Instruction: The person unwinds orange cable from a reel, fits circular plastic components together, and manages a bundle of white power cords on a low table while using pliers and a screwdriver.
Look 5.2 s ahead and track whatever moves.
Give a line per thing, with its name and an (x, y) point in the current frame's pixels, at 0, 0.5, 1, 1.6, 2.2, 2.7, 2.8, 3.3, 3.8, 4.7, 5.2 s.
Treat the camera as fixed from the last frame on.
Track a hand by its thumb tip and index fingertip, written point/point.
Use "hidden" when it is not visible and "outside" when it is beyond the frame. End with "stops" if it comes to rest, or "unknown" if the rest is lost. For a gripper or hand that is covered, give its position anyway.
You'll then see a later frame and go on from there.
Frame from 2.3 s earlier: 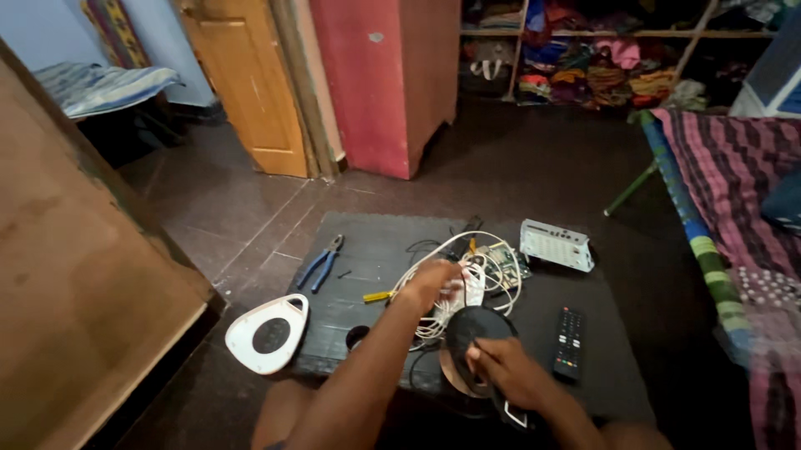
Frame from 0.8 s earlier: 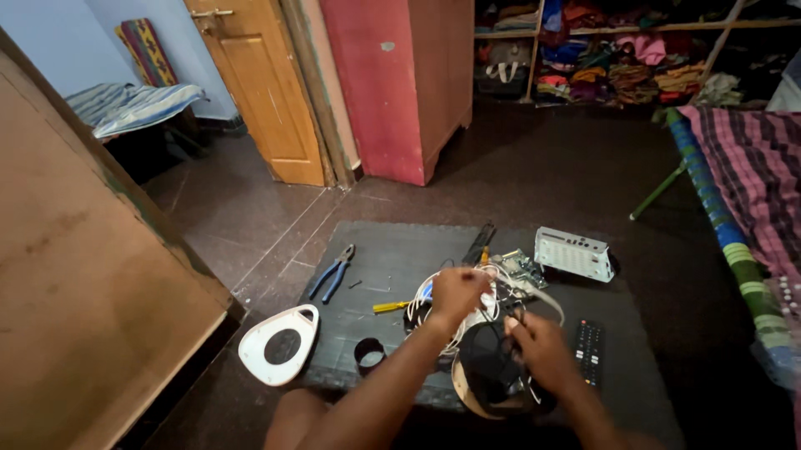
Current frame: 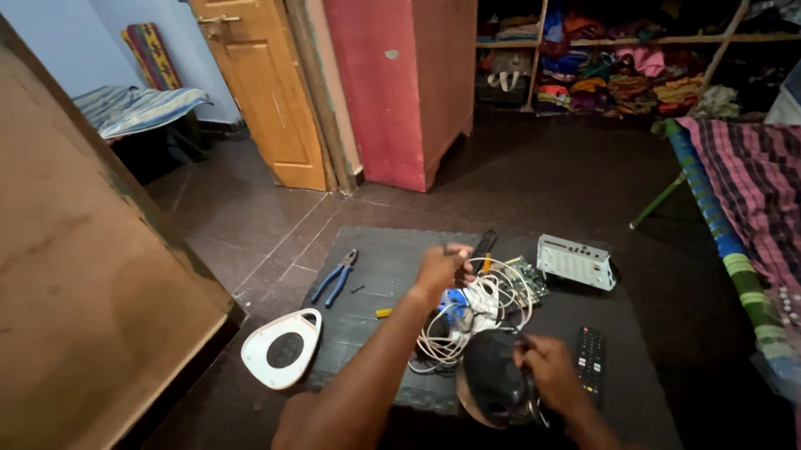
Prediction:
black round socket piece with black cable: (532, 400) (534, 378) (514, 395) (585, 393) (665, 399) (650, 422) (665, 427) (667, 419) (682, 386) (476, 384) (455, 378)
left hand: (461, 245)/(470, 254) (512, 369)/(517, 360) (416, 331)/(429, 325) (430, 337)/(431, 321) (390, 314)/(374, 296) (439, 343)/(398, 311) (436, 340)/(406, 308) (419, 303)/(408, 310) (334, 244)/(327, 244) (409, 339)/(422, 323) (409, 363)/(440, 343)
right hand: (525, 354)/(518, 363) (539, 319)/(500, 332) (501, 344)/(493, 369) (580, 328)/(587, 358) (691, 335)/(678, 368) (667, 348)/(648, 373) (686, 349)/(659, 368) (669, 343)/(666, 384) (712, 333)/(684, 332) (475, 346)/(459, 342) (456, 334)/(446, 324)

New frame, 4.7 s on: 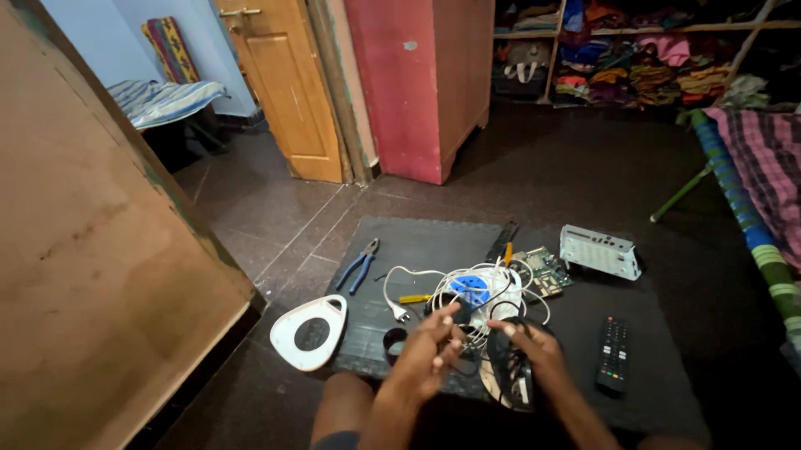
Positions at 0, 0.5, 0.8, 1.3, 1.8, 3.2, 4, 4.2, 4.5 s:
black round reel housing with beige rim: (516, 369) (516, 369) (516, 369) (516, 369) (516, 369) (516, 369) (544, 362) (544, 364) (547, 370)
black round socket piece with black cable: (511, 366) (488, 360) (509, 353) (519, 366) (519, 364) (645, 271) (621, 367) (663, 375) (665, 386)
left hand: (445, 320)/(456, 305) (451, 340)/(482, 322) (434, 329)/(429, 309) (471, 346)/(476, 354) (436, 327)/(456, 327) (356, 342)/(355, 334) (529, 407)/(516, 359) (521, 428)/(511, 363) (501, 396)/(520, 370)
right hand: (510, 329)/(493, 325) (490, 317)/(478, 308) (500, 311)/(501, 317) (510, 323)/(514, 332) (506, 323)/(482, 328) (669, 246)/(655, 251) (605, 306)/(601, 318) (659, 323)/(657, 339) (661, 337)/(660, 354)

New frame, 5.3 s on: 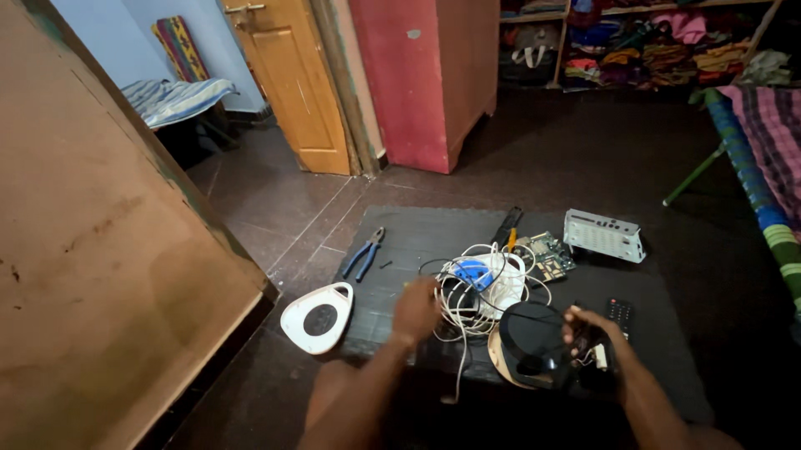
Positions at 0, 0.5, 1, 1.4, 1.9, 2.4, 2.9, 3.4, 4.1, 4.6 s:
black round socket piece with black cable: (593, 355) (504, 355) (504, 315) (660, 260) (596, 338) (591, 365) (597, 362) (585, 414) (548, 415) (553, 427)
left hand: (440, 300)/(436, 288) (452, 314)/(449, 311) (402, 291)/(413, 292) (386, 293)/(397, 292) (507, 338)/(488, 275) (529, 255)/(540, 267) (490, 335)/(505, 343) (476, 324)/(490, 327) (517, 369)/(491, 348) (509, 367)/(513, 348)
right hand: (577, 310)/(570, 320) (488, 323)/(490, 302) (501, 276)/(504, 282) (663, 201)/(667, 225) (616, 265)/(611, 279) (600, 308)/(576, 328) (577, 322)/(566, 322) (546, 379)/(539, 375) (546, 373)/(559, 374) (545, 378)/(541, 382)

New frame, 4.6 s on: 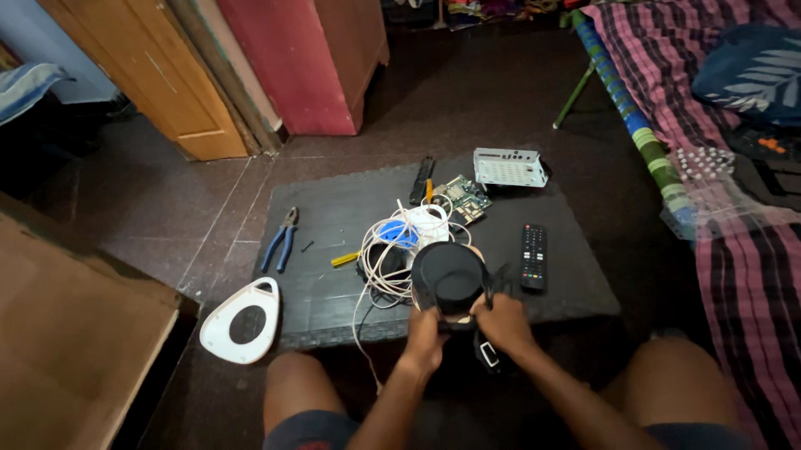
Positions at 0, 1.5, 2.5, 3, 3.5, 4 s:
black round reel housing with beige rim: (449, 281) outside outside hidden hidden hidden
black round socket piece with black cable: (491, 350) outside outside hidden hidden hidden
left hand: (443, 305)/(443, 286) outside (673, 310)/(677, 288) (245, 380)/(221, 391) (351, 302)/(334, 292) (384, 265)/(345, 248)
right hand: (477, 306)/(475, 311) outside outside (456, 272)/(467, 228) (411, 291)/(411, 259) (424, 277)/(424, 243)

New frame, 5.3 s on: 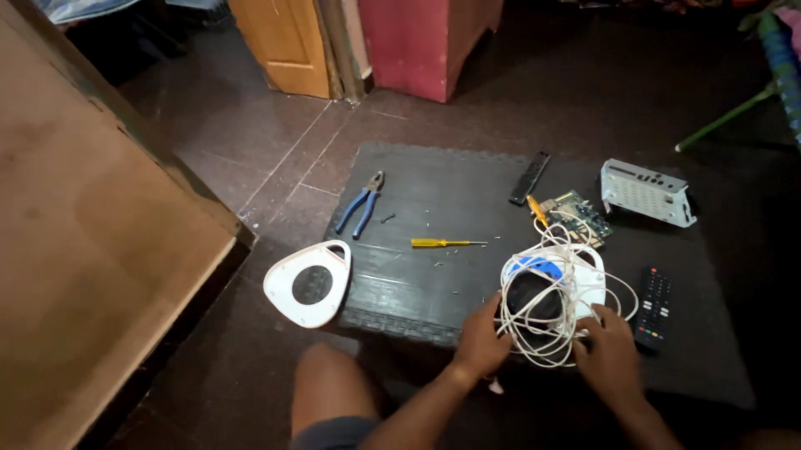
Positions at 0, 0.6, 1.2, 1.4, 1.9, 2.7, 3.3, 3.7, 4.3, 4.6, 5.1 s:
white and blue extension reel with tangled white cord: (553, 295) (534, 293) (562, 298) (562, 299) (561, 302) (546, 291) stops
yellow screwdriver: (441, 243) (441, 243) (441, 243) (441, 243) (441, 243) (433, 239) (440, 192) (361, 188) (384, 159) (506, 179) outside
blue-handled pliers: (362, 204) (362, 204) (362, 204) (362, 204) (362, 204) (362, 204) (362, 204) (354, 208) (381, 197) (515, 229) outside
left hand: (513, 332)/(509, 293) (494, 318)/(494, 320) (518, 347)/(506, 305) (519, 344)/(502, 305) (472, 310)/(458, 269) (463, 291)/(446, 253) (375, 223)/(366, 205) (366, 238)/(339, 223) (346, 191)/(327, 179) (438, 206)/(423, 181) outside
right hand: (573, 339)/(579, 325) (568, 323)/(572, 319) (592, 341)/(597, 336) (590, 344)/(594, 331) (599, 337)/(600, 307) (449, 241)/(447, 233) (441, 203)/(441, 202) (347, 196)/(370, 200) (375, 167)/(388, 188) (511, 195)/(500, 218) outside

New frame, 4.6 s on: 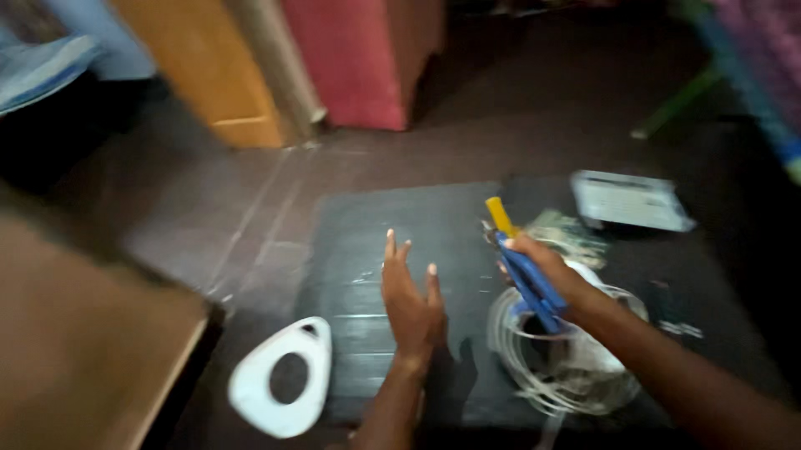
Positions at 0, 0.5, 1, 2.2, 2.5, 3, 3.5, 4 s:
yellow screwdriver: (502, 220) outside outside hidden hidden hidden hidden hidden
blue-handled pliers: (523, 275) outside outside hidden hidden hidden hidden hidden
white triangular reel cover with round hole: (284, 378) hidden hidden (282, 385) (254, 383) (279, 353) (287, 352) (296, 370)
left hand: (432, 270)/(408, 244) outside outside (268, 433)/(267, 427) (277, 418)/(271, 405) (349, 371)/(316, 351) (344, 376)/(317, 360) (357, 382)/(333, 368)
right hand: (512, 241)/(504, 267) outside outside outside/(334, 408) (371, 438)/(370, 395) (365, 393)/(354, 357) (373, 359)/(377, 324) (394, 364)/(439, 322)

